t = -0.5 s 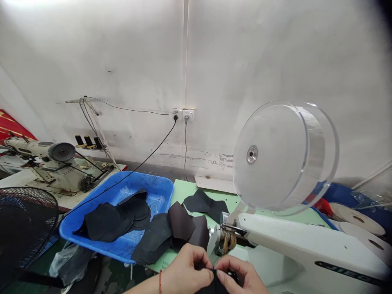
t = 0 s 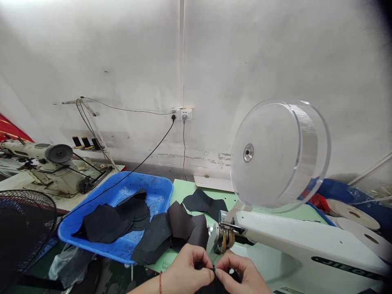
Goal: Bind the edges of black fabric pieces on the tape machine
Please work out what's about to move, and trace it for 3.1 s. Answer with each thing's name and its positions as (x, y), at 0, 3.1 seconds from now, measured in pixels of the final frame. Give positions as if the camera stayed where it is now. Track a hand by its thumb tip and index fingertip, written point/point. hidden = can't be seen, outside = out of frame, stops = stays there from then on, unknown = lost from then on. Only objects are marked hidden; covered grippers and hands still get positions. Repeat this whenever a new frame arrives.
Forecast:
black fabric piece: (214, 283) (224, 257)
left hand: (212, 276)/(209, 271) (201, 258)/(203, 254)

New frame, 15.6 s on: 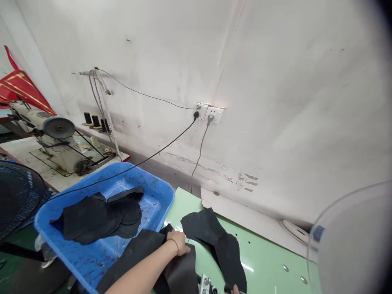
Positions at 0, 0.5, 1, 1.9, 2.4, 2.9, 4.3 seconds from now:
black fabric piece: (182, 268) (176, 279) outside outside outside outside outside
left hand: (191, 249)/(188, 242) (186, 248)/(185, 245) outside outside outside outside outside

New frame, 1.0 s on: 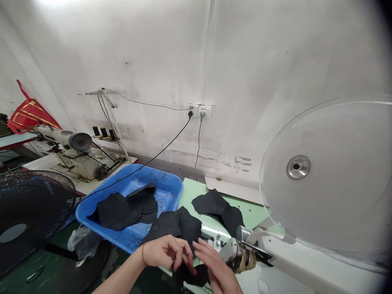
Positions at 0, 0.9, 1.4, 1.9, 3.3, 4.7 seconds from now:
black fabric piece: (193, 275) (187, 289) outside outside outside (241, 280)
left hand: (175, 271)/(172, 269) (190, 281)/(194, 272) outside/(198, 288) outside (217, 293)/(216, 288) (242, 248)/(233, 254)

